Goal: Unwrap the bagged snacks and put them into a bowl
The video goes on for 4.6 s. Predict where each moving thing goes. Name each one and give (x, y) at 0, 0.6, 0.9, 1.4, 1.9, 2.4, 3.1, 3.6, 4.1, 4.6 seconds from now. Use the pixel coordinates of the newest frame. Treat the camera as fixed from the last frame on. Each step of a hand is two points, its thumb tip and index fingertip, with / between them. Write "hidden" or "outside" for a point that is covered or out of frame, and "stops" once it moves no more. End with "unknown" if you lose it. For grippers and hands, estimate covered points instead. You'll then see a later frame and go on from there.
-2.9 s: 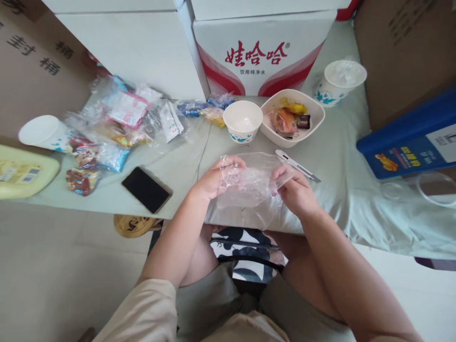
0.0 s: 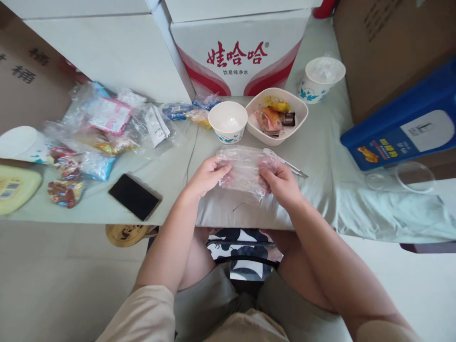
clear plastic bag: (246, 171) (258, 162) (259, 173) (215, 101) hidden hidden hidden hidden hidden hidden
white snack packet: (156, 125) (156, 125) (156, 125) (156, 125) hidden hidden (214, 169) (215, 165) (216, 177) (224, 167)
clear plastic bag: (155, 132) (155, 132) (155, 132) (155, 132) (158, 131) (161, 130) (213, 179) (214, 174) (215, 170) (224, 169)
left hand: (238, 168)/(232, 164) (231, 153)/(223, 151) (264, 170)/(260, 160) (214, 116)/(212, 112) (226, 113)/(228, 112) (174, 140)/(162, 128) (206, 186)/(200, 170) (212, 196)/(211, 193) (211, 202)/(205, 186) (218, 185)/(209, 171)
right hand: (254, 169)/(256, 167) (278, 164)/(275, 166) (266, 173)/(263, 173) (266, 169)/(259, 170) (264, 172)/(255, 171) (252, 176)/(244, 176) (246, 188)/(230, 176) (217, 194)/(208, 189) (216, 193)/(216, 199) (224, 187)/(222, 186)

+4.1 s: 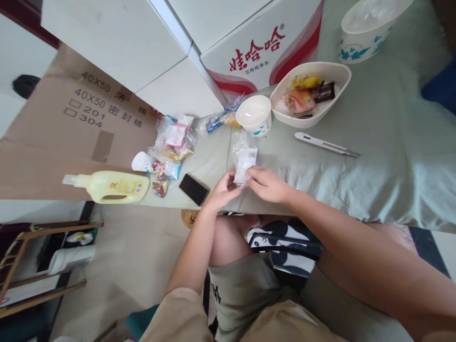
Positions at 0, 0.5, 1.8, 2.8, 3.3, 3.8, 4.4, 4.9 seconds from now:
white snack packet: (245, 165) (252, 156) (265, 153) (277, 149) (242, 145) (273, 154) (267, 159) (281, 162)
clear plastic bag: (243, 160) (252, 157) (265, 164) (277, 150) (244, 143) (271, 156) (263, 157) (275, 168)
white utility knife: (326, 144) (326, 144) (326, 144) (326, 144) (321, 139) (294, 153) (334, 135) (342, 133)
left hand: (244, 187)/(238, 175) (248, 173)/(240, 162) (263, 161)/(262, 148) (278, 161)/(267, 141) (243, 148)/(238, 142) (269, 163)/(274, 154) (262, 158)/(250, 141) (265, 166)/(261, 151)
right hand: (246, 179)/(247, 185) (253, 173)/(251, 173) (284, 167)/(274, 149) (278, 160)/(287, 131) (315, 142)/(321, 143) (280, 158)/(285, 157) (335, 139)/(328, 128) (301, 162)/(285, 150)

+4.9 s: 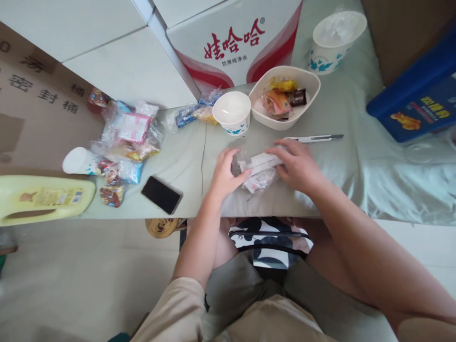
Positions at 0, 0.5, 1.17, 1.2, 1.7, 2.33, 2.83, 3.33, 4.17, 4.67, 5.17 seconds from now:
white snack packet: (261, 164) (258, 164) (253, 170) (253, 170) (291, 156) (258, 84) (267, 99) (282, 111) stops
clear plastic bag: (256, 172) (247, 173) (235, 166) (235, 166) (248, 168) (237, 158) (224, 152) (223, 163) (245, 163) (221, 183) (240, 174)
left hand: (245, 169)/(241, 153) (225, 155)/(222, 158) (211, 152)/(210, 154) (210, 153)/(208, 155) (204, 152)/(203, 155) (194, 147)/(194, 151) (191, 147)/(194, 152) (216, 154)/(213, 160) (242, 188)/(216, 148) (205, 185)/(201, 186) (211, 190)/(208, 191)
right hand: (279, 165)/(265, 152) (267, 171)/(263, 170) (255, 179)/(246, 163) (255, 179)/(247, 163) (276, 166)/(283, 153) (258, 103)/(267, 81) (264, 110)/(270, 93) (262, 142)/(257, 109) (270, 181)/(269, 186) (257, 202)/(252, 196) unknown

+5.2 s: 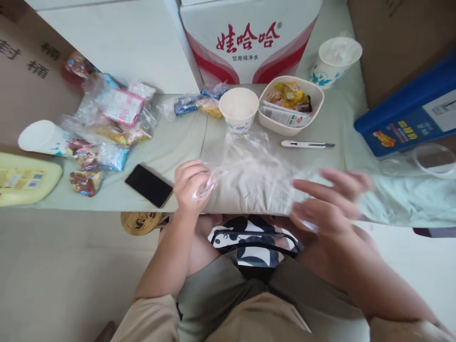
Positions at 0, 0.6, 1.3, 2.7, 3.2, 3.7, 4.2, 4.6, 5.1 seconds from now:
clear plastic bag: (246, 169) (252, 173) (249, 166) (248, 184) (244, 180) (251, 179) (251, 181) (251, 180) (245, 181)
left hand: (215, 182)/(212, 183) (211, 173)/(207, 178) (213, 163)/(208, 175) (214, 167)/(212, 156) (234, 171)/(232, 165) (235, 176)/(238, 176) (240, 178)/(236, 179) (241, 179)/(240, 180) (231, 171)/(224, 176)

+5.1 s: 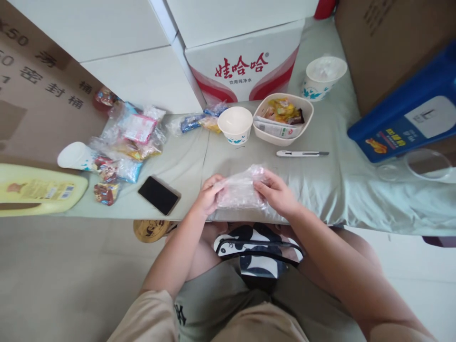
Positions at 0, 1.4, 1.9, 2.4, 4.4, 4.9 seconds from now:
white utility knife: (302, 154) (302, 154) (302, 154) (302, 154) hidden (283, 160)
pink snack packet in clear wrap: (139, 128) (139, 128) (150, 128) (120, 116) (254, 166) (249, 178)
left hand: (227, 181)/(223, 186) (245, 125)/(238, 129) (155, 134)/(147, 123) (119, 112)/(116, 114) (255, 170)/(254, 156) (247, 169)/(246, 163)
right hand: (251, 184)/(255, 186) (261, 169)/(258, 172) (252, 179)/(249, 182) (248, 176)/(245, 176) unknown

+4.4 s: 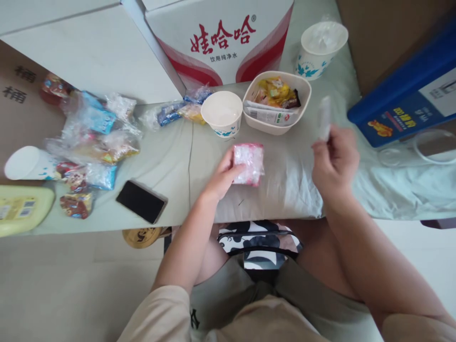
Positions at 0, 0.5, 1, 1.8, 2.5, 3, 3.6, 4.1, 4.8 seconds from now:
pink snack packet in clear wrap: (248, 163) (242, 178) (243, 188) (238, 169) (234, 176) (239, 166) (248, 167) (252, 164) (246, 168)
left hand: (249, 167)/(247, 149) (240, 165)/(238, 158) (240, 172)/(244, 171) (225, 155)/(220, 159) (211, 153)/(205, 158) (203, 157)/(197, 152) (232, 168)/(235, 154) (247, 176)/(249, 170) (244, 168)/(241, 171)

